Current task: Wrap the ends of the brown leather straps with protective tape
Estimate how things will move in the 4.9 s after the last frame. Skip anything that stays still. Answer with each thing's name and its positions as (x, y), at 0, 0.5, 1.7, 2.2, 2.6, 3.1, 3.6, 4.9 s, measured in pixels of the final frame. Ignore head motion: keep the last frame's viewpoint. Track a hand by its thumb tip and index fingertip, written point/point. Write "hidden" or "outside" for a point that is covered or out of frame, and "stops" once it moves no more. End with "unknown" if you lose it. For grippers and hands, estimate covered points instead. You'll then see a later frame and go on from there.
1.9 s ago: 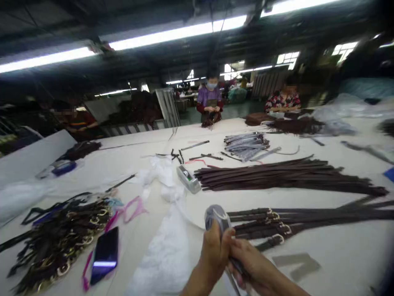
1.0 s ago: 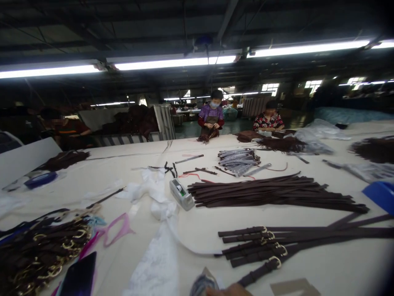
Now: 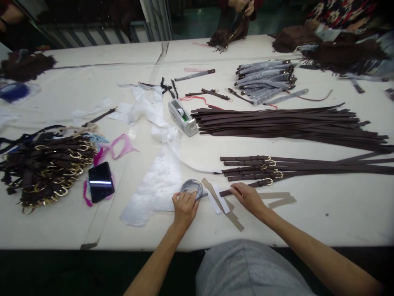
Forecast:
coiled strap in plastic sleeve: (192, 190) (183, 199) (184, 197) (194, 197) (195, 197) (191, 203) (192, 204) hidden
brown and white paper strip: (282, 202) (282, 202) (252, 186) (210, 201) (207, 204) (200, 207) hidden hidden
left hand: (198, 199)/(198, 194) (190, 208)/(186, 201) (191, 205)/(189, 198) (193, 204)/(196, 195) (200, 205)/(202, 195) (200, 212)/(200, 206) (199, 217)/(201, 208) unknown
right hand: (230, 190)/(228, 188) (248, 199)/(243, 192) (262, 185)/(257, 183) (216, 202)/(219, 207) (215, 212)/(208, 202) (209, 213)/(200, 214) (207, 214)/(198, 214) unknown

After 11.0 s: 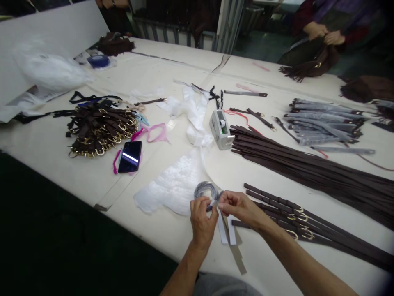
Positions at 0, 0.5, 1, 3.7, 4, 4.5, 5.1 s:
coiled strap in plastic sleeve: (206, 196) (207, 202) (215, 197) hidden hidden hidden hidden
brown and white paper strip: (214, 204) (214, 213) (220, 207) hidden hidden hidden hidden
brown leather strap with buckle: (297, 208) (297, 208) (297, 208) (297, 208) (297, 208) (290, 203) (282, 216)
small piece of clear tape: (217, 201) (216, 213) hidden hidden hidden hidden hidden
left hand: (212, 206)/(212, 204) (214, 217)/(215, 212) (216, 212)/(218, 209) unknown
right hand: (218, 206)/(221, 209) (216, 215)/(222, 220) (224, 211)/(230, 206) unknown

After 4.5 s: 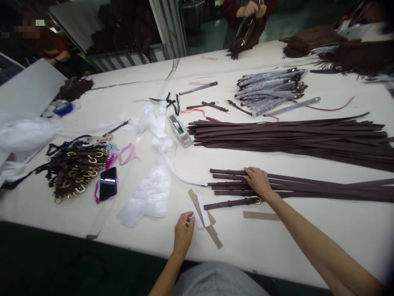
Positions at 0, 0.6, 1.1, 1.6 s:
brown leather strap with buckle: (254, 173) (242, 188) (229, 205) (212, 207)
long translucent plastic sleeve: (187, 181) (185, 178) (146, 177) (159, 203)
left hand: (193, 217)/(194, 214) (178, 182)/(180, 178) (153, 190)/(150, 187) (155, 199)/(157, 203)

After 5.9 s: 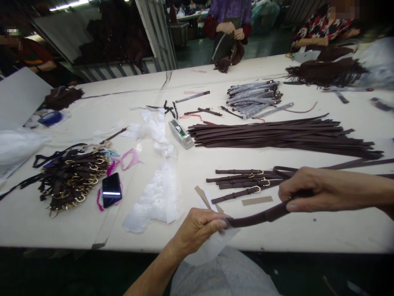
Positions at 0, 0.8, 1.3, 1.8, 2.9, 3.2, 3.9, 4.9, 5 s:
brown leather strap with buckle: (283, 209) (258, 214) (285, 203) (276, 204) (247, 224) (249, 231) (248, 227) (245, 223) (243, 221)
long translucent plastic sleeve: (212, 245) (234, 231) hidden hidden (232, 232) (230, 243) (230, 231) (231, 228) (225, 225)
left hand: (226, 222)/(234, 224) (240, 219)/(243, 231) unknown

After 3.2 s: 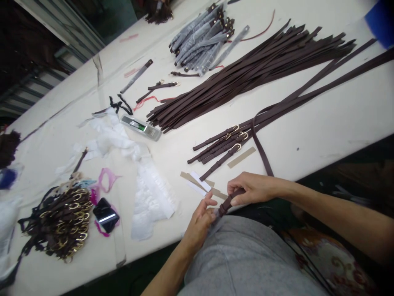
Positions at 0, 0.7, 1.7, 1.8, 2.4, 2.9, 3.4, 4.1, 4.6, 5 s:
brown leather strap with buckle: (229, 200) (225, 199) (218, 198) (216, 198) (211, 204) (208, 208) (208, 215) (201, 210) (192, 208) (185, 211)
long translucent plastic sleeve: (215, 220) (209, 211) (205, 212) (199, 211) (203, 214) (201, 215) (204, 220) (186, 239) (171, 256) (163, 274)
left hand: (219, 215)/(218, 203) (211, 201)/(212, 203) (207, 203)/(209, 204) (210, 209)/(208, 198) (217, 218)/(213, 213) (211, 220)/(210, 196) (219, 227)/(214, 221) (212, 229)/(210, 215) (196, 223)/(194, 208) (188, 242)/(188, 232)
right hand: (234, 204)/(234, 200) (229, 207)/(226, 202) (219, 207)/(214, 203) (217, 206)/(215, 201) (217, 206)/(215, 199) (213, 204)/(212, 207) (210, 212)/(214, 216) (203, 207)/(208, 207) (199, 201)/(201, 199) (191, 193)/(199, 187)

